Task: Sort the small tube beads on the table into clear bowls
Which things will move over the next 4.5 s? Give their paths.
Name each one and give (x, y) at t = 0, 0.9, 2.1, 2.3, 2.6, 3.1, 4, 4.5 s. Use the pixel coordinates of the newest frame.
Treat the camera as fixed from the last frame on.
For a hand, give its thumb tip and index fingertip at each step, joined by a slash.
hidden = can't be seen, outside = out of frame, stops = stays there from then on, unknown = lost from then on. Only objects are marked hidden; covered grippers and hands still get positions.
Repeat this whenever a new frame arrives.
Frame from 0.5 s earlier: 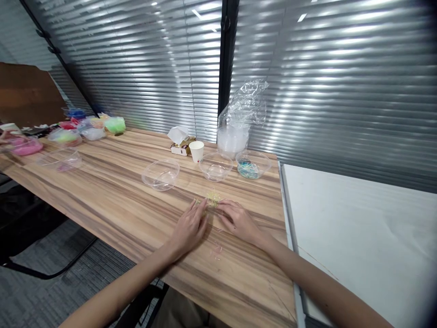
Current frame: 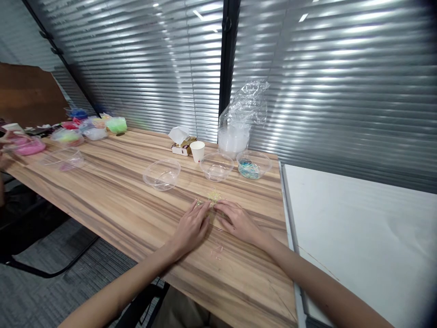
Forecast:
left hand: (208, 218)/(214, 203) (211, 221)/(219, 212) (213, 222)/(220, 216) stops

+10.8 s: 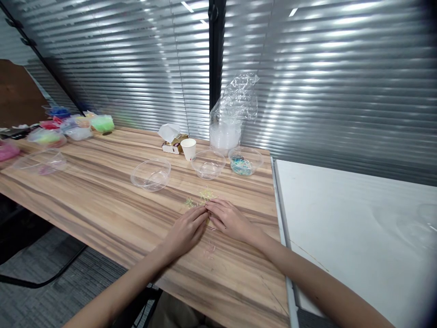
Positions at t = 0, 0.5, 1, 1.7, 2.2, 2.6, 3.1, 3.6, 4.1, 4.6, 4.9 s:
left hand: (206, 223)/(213, 215) (205, 223)/(213, 215) (206, 222)/(213, 215) (206, 223)/(213, 215) (206, 222)/(213, 215) (205, 223)/(213, 215) (206, 224)/(213, 217) (203, 223)/(209, 222) (204, 226)/(212, 218) (206, 236)/(213, 220) (192, 238)/(201, 220)

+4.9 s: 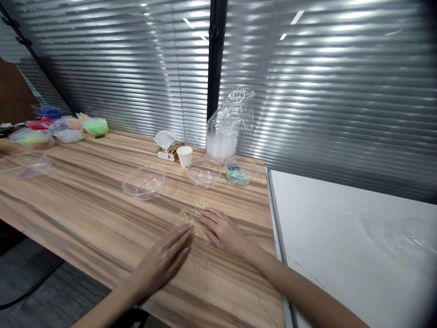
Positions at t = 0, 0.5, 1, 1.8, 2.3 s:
left hand: (186, 252)/(196, 233) (182, 265)/(187, 233) (178, 265)/(183, 236) (178, 253)/(179, 227) (181, 257)/(185, 231)
right hand: (207, 230)/(197, 222) (207, 231)/(198, 224) (200, 250)/(191, 232) (202, 243)/(193, 230) (202, 239)/(198, 236)

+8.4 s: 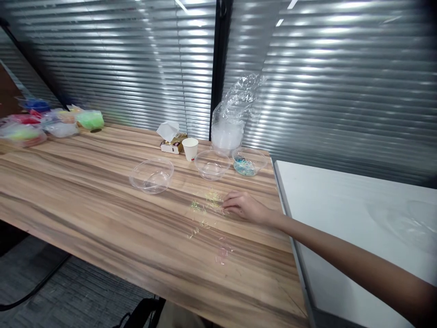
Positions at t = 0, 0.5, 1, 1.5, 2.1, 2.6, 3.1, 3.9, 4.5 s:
right hand: (224, 208)/(221, 213) (220, 212)/(223, 217) (222, 211)/(225, 216) (226, 211)/(224, 215) (221, 216)/(221, 221) (221, 216)/(217, 219) (218, 215)/(219, 221) (239, 251)/(232, 254) (239, 200)/(235, 200)

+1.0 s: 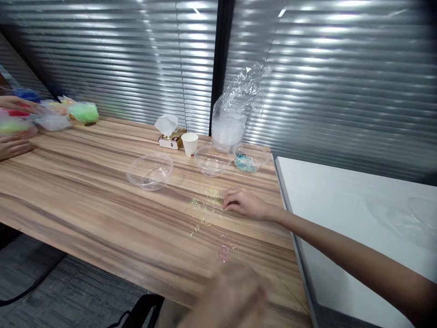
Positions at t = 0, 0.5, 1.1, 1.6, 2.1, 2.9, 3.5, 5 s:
small yellow and green tube beads: (208, 201) (216, 198) (216, 201) (216, 200) (216, 200) (209, 198) stops
left hand: (246, 269)/(260, 279) (213, 206)/(216, 210) (212, 207)/(217, 211) (210, 206)/(216, 210) (208, 201)/(212, 205) (215, 217)/(221, 219) (199, 178)/(202, 182) (233, 248)/(238, 257)
right hand: (222, 208)/(226, 213) (226, 208)/(224, 212) (221, 213)/(221, 218) (221, 213)/(218, 216) (219, 212)/(220, 218) (240, 249)/(233, 251) (239, 197)/(235, 196) (227, 193)/(223, 194)

